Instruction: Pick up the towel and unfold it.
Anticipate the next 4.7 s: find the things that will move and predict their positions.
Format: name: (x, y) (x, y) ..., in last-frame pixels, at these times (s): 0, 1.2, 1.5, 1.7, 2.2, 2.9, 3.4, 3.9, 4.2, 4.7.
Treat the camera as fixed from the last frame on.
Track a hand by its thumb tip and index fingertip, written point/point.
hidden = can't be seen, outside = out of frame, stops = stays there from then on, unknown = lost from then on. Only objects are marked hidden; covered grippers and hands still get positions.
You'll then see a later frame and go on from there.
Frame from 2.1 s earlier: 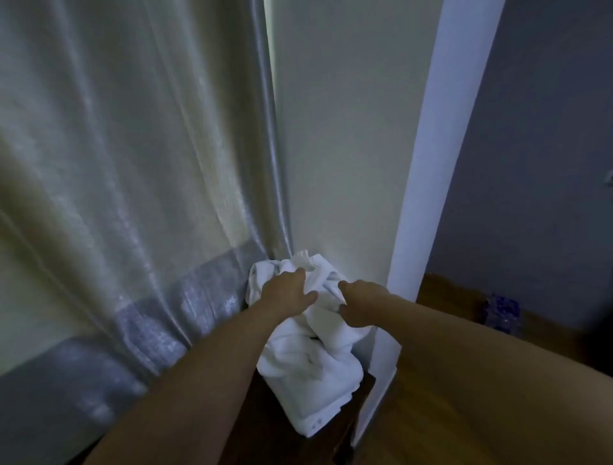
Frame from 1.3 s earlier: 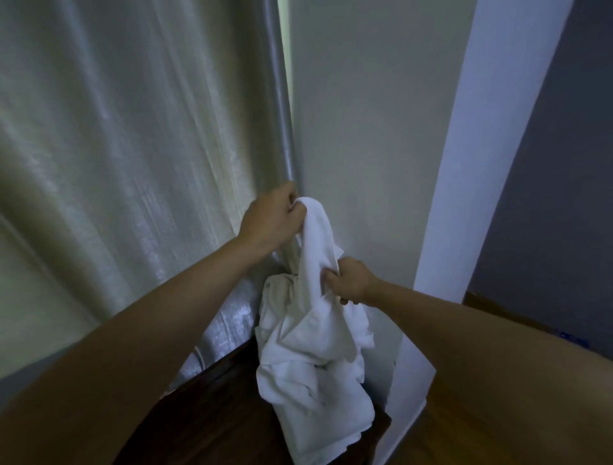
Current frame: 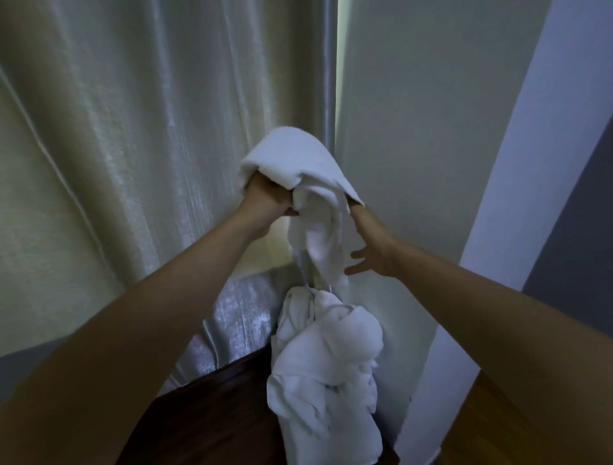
white hand towel: (311, 192) (202, 215) (148, 260) (122, 296) outside outside outside outside outside outside
left hand: (307, 183)/(300, 159) (118, 220)/(127, 215) (34, 234)/(47, 223) outside outside outside outside outside outside outside
right hand: (343, 192)/(347, 203) (259, 176)/(226, 179) (202, 210)/(173, 221) (172, 239)/(152, 276) (2, 292)/(41, 249) outside outside outside outside outside

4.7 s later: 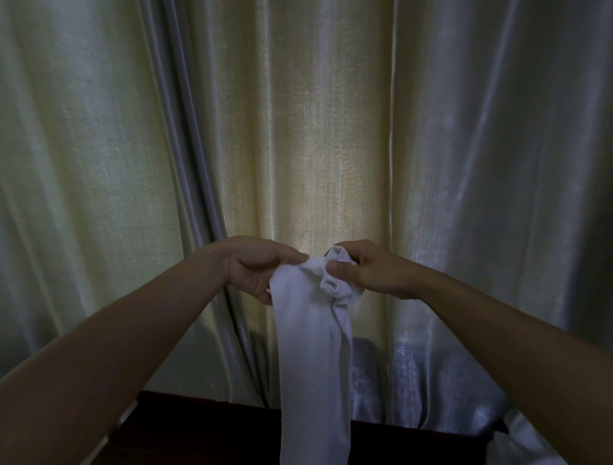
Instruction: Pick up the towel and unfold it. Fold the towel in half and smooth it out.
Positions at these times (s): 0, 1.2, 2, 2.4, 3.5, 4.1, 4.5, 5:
white hand towel: (314, 369) (322, 326) (318, 294) (309, 353) outside outside outside outside
left hand: (307, 264)/(312, 282) (248, 219)/(229, 221) (252, 194)/(244, 201) (214, 279)/(206, 292) outside (255, 458)/(256, 463) (258, 462)/(259, 464) (252, 457)/(255, 454)
right hand: (327, 262)/(326, 273) (405, 210)/(406, 216) (411, 194)/(411, 205) (414, 276)/(409, 291) outside (363, 463)/outside outside outside

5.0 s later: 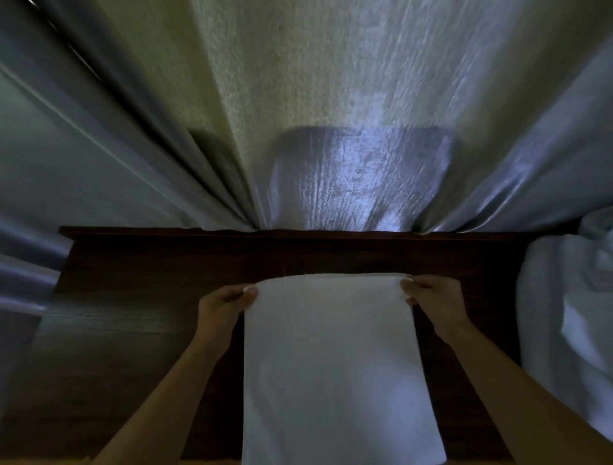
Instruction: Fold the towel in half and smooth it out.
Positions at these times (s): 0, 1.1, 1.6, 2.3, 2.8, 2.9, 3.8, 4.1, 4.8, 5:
white hand towel: (335, 364) (343, 372) (343, 370) (347, 378) (357, 258) (357, 255) (354, 347) (344, 411) (342, 396) (339, 370)
left hand: (252, 293)/(255, 287) (267, 296)/(267, 306) (264, 284)/(265, 280) (206, 304)/(200, 303) (173, 179)/(167, 182) (181, 173)/(172, 179) (208, 354)/(203, 351) (220, 463)/(230, 464) (225, 414)/(234, 407) (234, 347)/(237, 339)
right hand: (403, 283)/(403, 281) (403, 288)/(406, 284) (412, 285)/(415, 282) (472, 279)/(474, 263) (537, 176)/(534, 162) (530, 168)/(535, 154) (482, 323)/(482, 319) (456, 445)/(450, 445) (445, 404)/(441, 396) (433, 341)/(428, 338)

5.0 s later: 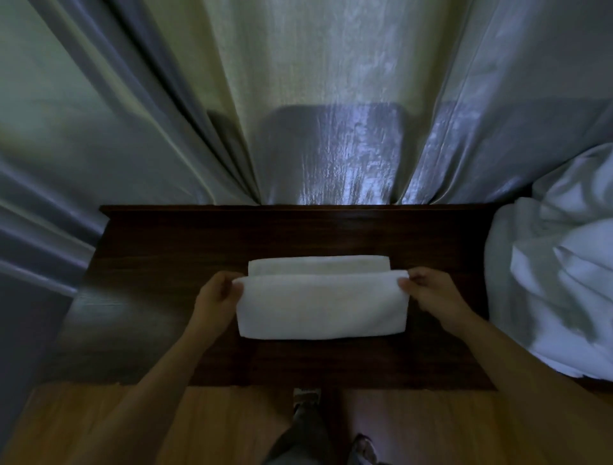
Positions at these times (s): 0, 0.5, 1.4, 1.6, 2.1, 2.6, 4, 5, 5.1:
white hand towel: (322, 300) (321, 288) (317, 289) (317, 289) (317, 289) (307, 291) (171, 256) (184, 258) (185, 258)
left hand: (238, 284)/(241, 280) (250, 259)/(245, 256) (291, 292)/(276, 259) (286, 286)/(265, 254) (321, 300)/(306, 268) (301, 294)/(286, 262) (144, 255)/(126, 221) stops
right hand: (401, 279)/(397, 277) (383, 254)/(383, 258) (339, 288)/(342, 259) (355, 280)/(359, 253) (318, 303)/(322, 270) (330, 310)/(331, 279) (161, 268)/(173, 235) (177, 265)/(182, 233) (177, 265)/(183, 232)

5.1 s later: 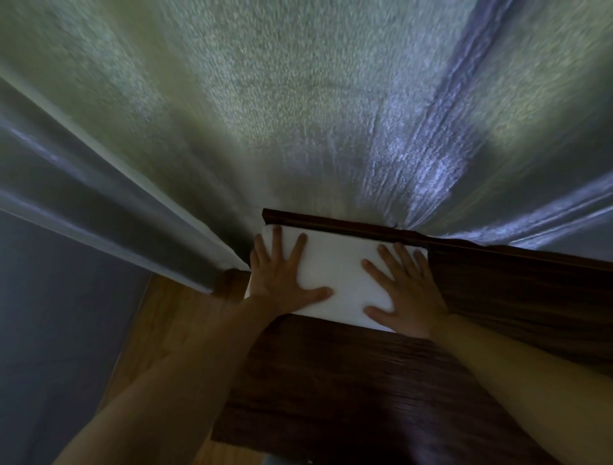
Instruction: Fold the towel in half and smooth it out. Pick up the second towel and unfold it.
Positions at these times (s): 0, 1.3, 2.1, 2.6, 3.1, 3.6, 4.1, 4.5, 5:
white hand towel: (339, 278) (351, 279) stops
left hand: (329, 288)/(299, 231) outside/(563, 265) outside outside outside unknown
right hand: (367, 307)/(368, 260) outside outside outside outside unknown

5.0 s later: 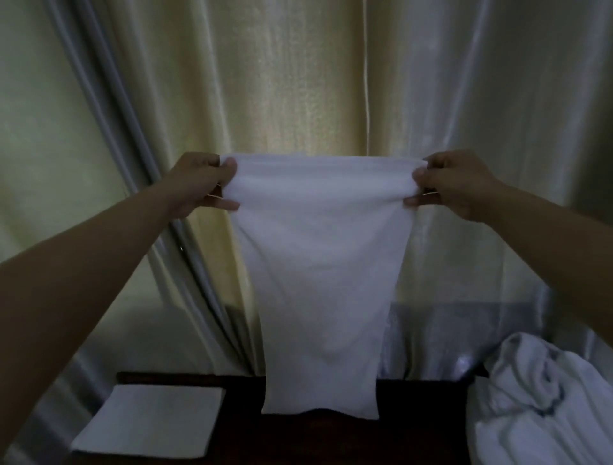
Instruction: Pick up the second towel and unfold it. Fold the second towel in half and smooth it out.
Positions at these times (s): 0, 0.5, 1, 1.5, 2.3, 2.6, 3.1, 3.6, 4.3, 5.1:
white hand towel: (321, 283) (306, 266) (299, 325) outside outside outside outside outside (322, 426) (315, 379)
left hand: (239, 161)/(239, 175) (211, 145)/(218, 153) (190, 270)/(197, 275) outside (226, 446)/(228, 459) (248, 407)/(242, 426) (263, 418)/(260, 428) (256, 407)/(256, 408) (241, 388)/(243, 382) (242, 343)/(241, 341)
right hand: (414, 175)/(413, 178) (391, 138)/(389, 148) (384, 267)/(389, 278) outside (380, 434)/(375, 440) (362, 403)/(362, 410) (353, 413)/(355, 420) (366, 406)/(365, 405) (399, 374)/(399, 370) (381, 338)/(381, 334)

